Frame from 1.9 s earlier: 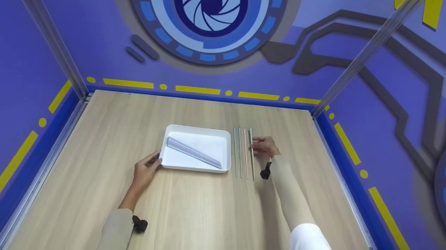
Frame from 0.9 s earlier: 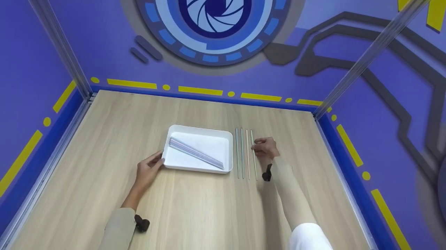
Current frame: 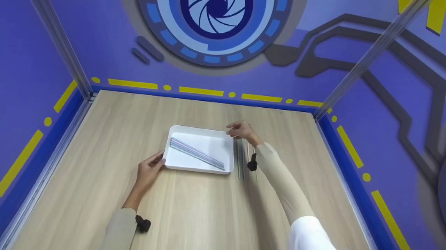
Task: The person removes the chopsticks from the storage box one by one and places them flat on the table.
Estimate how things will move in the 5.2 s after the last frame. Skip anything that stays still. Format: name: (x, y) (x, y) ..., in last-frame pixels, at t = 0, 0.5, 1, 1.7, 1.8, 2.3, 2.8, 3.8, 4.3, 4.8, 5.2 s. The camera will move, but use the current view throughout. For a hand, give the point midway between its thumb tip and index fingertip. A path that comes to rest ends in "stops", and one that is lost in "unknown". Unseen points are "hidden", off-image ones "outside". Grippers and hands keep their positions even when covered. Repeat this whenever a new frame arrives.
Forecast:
light blue chopstick: (198, 151) (198, 151) (198, 151) (201, 149) (201, 148) (202, 144) (208, 138) (239, 137) (254, 143) (260, 150) (261, 155)
right hand: (230, 133) (202, 143) (193, 147) (196, 147) (196, 147) (198, 141) (206, 130) (241, 128) (255, 133) (263, 138) (262, 146)

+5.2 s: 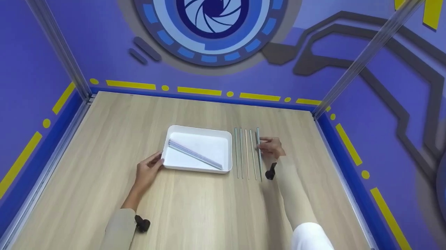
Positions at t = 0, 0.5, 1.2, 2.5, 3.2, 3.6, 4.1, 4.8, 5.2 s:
pink chopstick: (196, 153) (196, 153) (196, 153) (196, 153) (196, 153) (197, 151) (198, 148) (209, 133) (218, 137)
right hand: (261, 145) (259, 146) (262, 145) (201, 144) (190, 148) (191, 149) (195, 144) (209, 125) (219, 126)

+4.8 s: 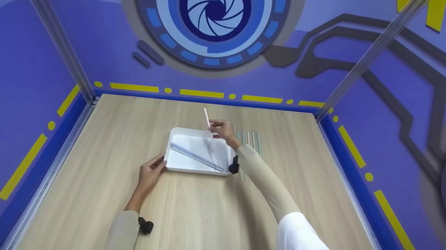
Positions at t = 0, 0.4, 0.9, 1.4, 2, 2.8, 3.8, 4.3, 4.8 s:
pink chopstick: (211, 135) (221, 139) (233, 141) (253, 146) (268, 154) stops
right hand: (211, 127) (221, 128) (235, 131) (254, 135) (268, 143) (267, 148) (266, 142) (232, 137) (200, 148)

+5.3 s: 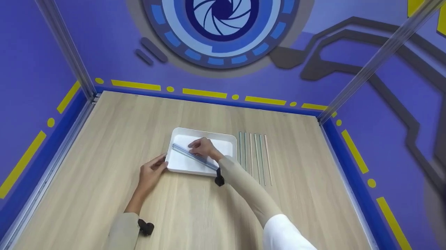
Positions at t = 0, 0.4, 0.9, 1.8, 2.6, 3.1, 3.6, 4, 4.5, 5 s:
light blue chopstick: (199, 157) (199, 157) (201, 156) (208, 150) (224, 145) (250, 150) (272, 154) (279, 158) stops
right hand: (192, 152) (192, 152) (193, 152) (201, 142) (223, 132) (249, 135) (269, 139) (276, 143) (276, 149) (273, 149)

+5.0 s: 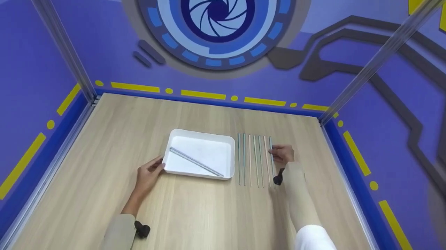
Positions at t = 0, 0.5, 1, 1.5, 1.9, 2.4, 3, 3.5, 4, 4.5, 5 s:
lavender chopstick: (197, 161) (197, 161) (197, 161) (197, 161) (197, 161) (197, 161) (199, 160) (200, 158) (202, 150) (208, 145) (224, 145)
right hand: (272, 151) (273, 150) (270, 146) (238, 139) (209, 147) (190, 156) (192, 155) (194, 155) (197, 147) (207, 135) (225, 135)

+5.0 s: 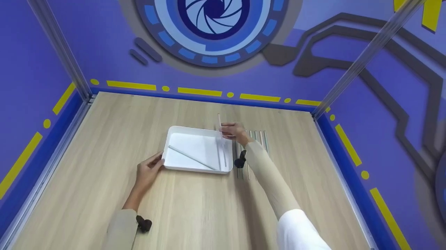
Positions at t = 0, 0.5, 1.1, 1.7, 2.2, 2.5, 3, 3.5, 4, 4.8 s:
lavender chopstick: (222, 140) (236, 141) (258, 144) (273, 149) (274, 157) stops
right hand: (223, 130) (237, 130) (259, 133) (274, 139) (274, 147) (274, 148) (273, 146) (276, 145) (269, 142) (215, 144)

